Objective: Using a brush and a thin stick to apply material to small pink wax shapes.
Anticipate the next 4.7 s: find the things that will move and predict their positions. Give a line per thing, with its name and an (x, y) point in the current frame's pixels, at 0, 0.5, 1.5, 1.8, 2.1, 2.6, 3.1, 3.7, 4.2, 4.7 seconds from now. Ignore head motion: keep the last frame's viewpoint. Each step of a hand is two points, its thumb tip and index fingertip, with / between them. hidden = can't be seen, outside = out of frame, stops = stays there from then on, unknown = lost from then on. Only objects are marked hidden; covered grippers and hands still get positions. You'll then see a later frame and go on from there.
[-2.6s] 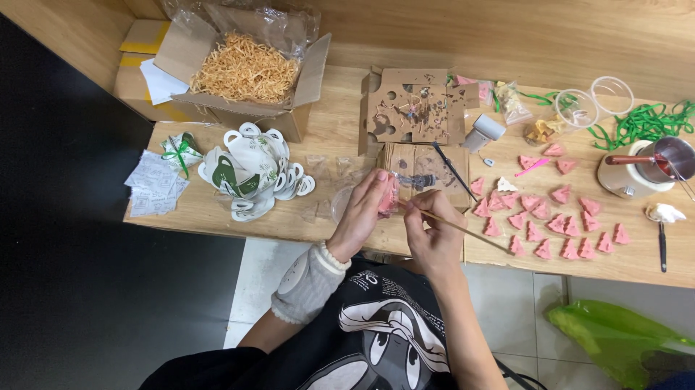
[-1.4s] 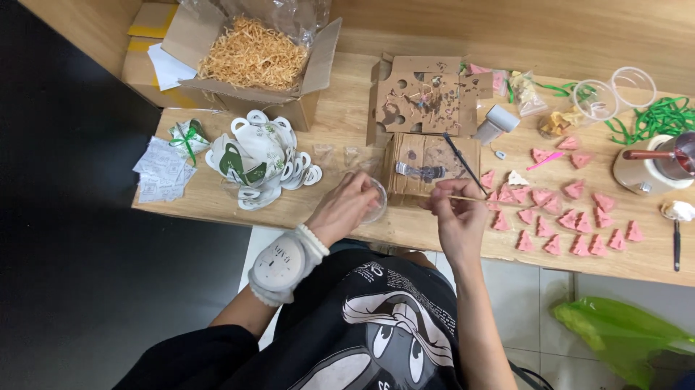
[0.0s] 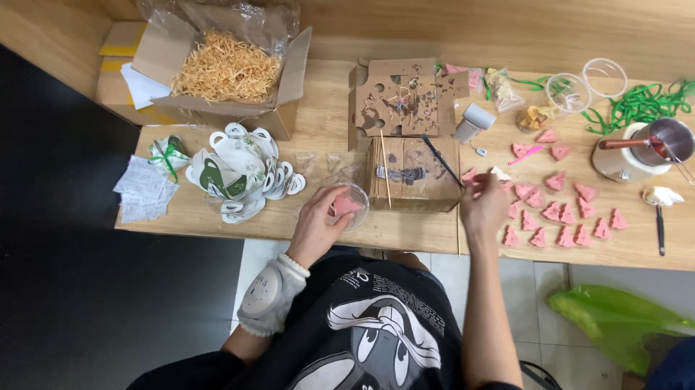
pink wax tree shape: (344, 205) (347, 201) (340, 205) (337, 205) (343, 209) (343, 208) (343, 207) (345, 200) (365, 185) (377, 186)
small gray and white brush: (400, 174) (400, 174) (360, 199) (357, 199) (354, 198) (357, 207) (367, 205) (385, 190) (388, 176) (388, 176)
left hand: (350, 215)/(346, 187) (353, 212)/(344, 186) (350, 213)/(345, 186) (345, 216)/(341, 191) (347, 215)/(341, 187) (349, 218)/(341, 192) (353, 217)/(344, 196) (348, 212)/(341, 190) (350, 177)/(381, 178) (380, 190)/(385, 186)
right hand: (469, 179)/(476, 179) (419, 168)/(434, 183) (390, 191)/(391, 192) (384, 190)/(391, 195) (389, 193)/(391, 197) (389, 196)/(391, 203) (394, 196)/(394, 201) (412, 188)/(408, 195) (425, 165)/(440, 154) (388, 185)/(383, 177)

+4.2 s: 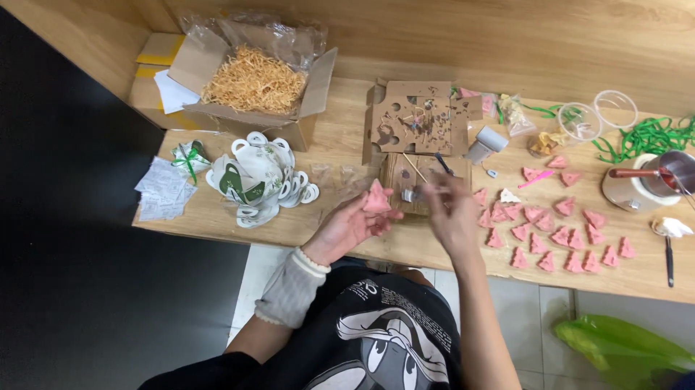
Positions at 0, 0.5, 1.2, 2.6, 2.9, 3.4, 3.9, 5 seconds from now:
pink wax tree shape: (376, 199) (388, 201) (393, 195) (384, 198) stops
left hand: (362, 191)/(391, 194) (390, 205)/(395, 201) (390, 196)/(389, 187) (375, 188)/(393, 189) (373, 181)/(397, 193) (375, 183)/(388, 200) (367, 178)/(389, 190) (368, 181)/(380, 193)
right hand: (434, 184)/(448, 175) (399, 201)/(395, 192) (404, 194)/(405, 184) (387, 203)/(388, 192) (390, 204)/(390, 195) stops

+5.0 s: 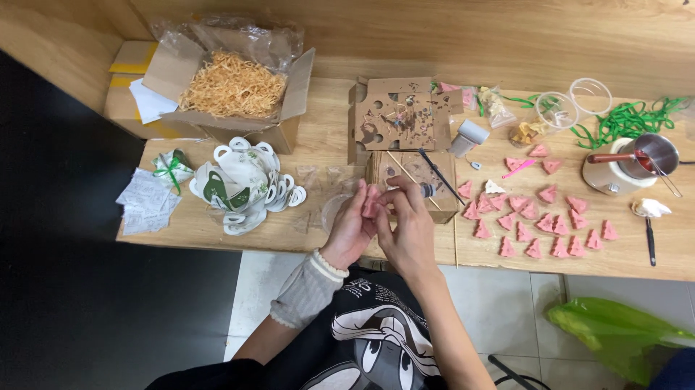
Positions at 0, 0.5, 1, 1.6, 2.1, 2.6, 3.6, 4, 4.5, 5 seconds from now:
pink wax tree shape: (372, 202) (370, 201) (384, 177) (396, 174) (399, 178) stops
clear plastic cup: (340, 213) (340, 213) (340, 213) (340, 213) (341, 217) (343, 221) (348, 215) (349, 189) stops
clear plastic mold sheet: (326, 179) (326, 179) (326, 179) (326, 179) (326, 179) (326, 179) (326, 170) (319, 158) stops
small clear plastic mold: hidden hidden hidden hidden hidden hidden hidden hidden (309, 178) (383, 178)
left hand: (359, 183)/(371, 194) (355, 183)/(380, 188) (398, 169)/(393, 170) (406, 164)/(407, 169) (272, 199)/(324, 203) (313, 223)/(324, 185) (350, 187)/(353, 165) (340, 179)/(340, 153) (312, 181)/(306, 167) (380, 185)/(377, 176)
right hand: (379, 208)/(382, 200) (424, 207)/(435, 196) (458, 222)/(467, 216) (469, 213)/(466, 227) (320, 229)/(309, 185) (344, 251)/(339, 188) (350, 247)/(359, 192) (348, 221)/(363, 166) (393, 197)/(399, 180) (403, 182)/(408, 186)

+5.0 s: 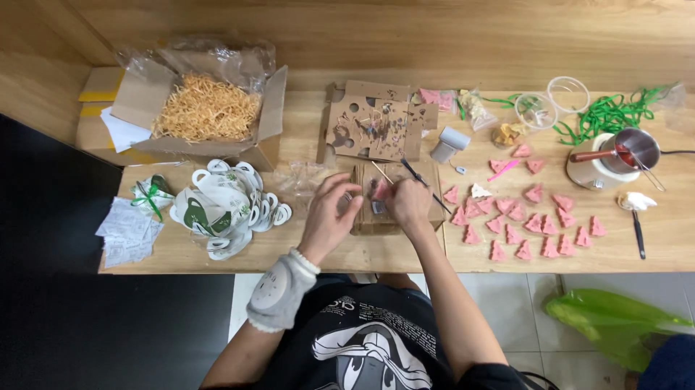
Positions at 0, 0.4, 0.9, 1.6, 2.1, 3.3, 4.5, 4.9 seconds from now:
pink wax tree shape: (381, 190) (381, 199) (391, 204) (389, 199) (376, 208) (368, 212) (449, 198) (396, 202)
small clear plastic mold: (363, 192) (378, 196) (386, 200) (385, 196) (375, 204) (368, 207) (393, 178) (382, 183)
left hand: (360, 199)/(357, 189) (379, 200)/(379, 180) (385, 202)/(390, 179) (376, 186)/(378, 170) (366, 191)/(373, 190) (365, 185)/(376, 195) (399, 186)/(387, 177) (385, 182)/(404, 200)
right hand: (387, 190)/(393, 195) (391, 203)/(394, 198) (406, 202)/(405, 195) (400, 202)/(395, 200) (384, 216)/(378, 190) (377, 212)/(380, 207) (458, 197)/(457, 197) (408, 203)/(406, 198)

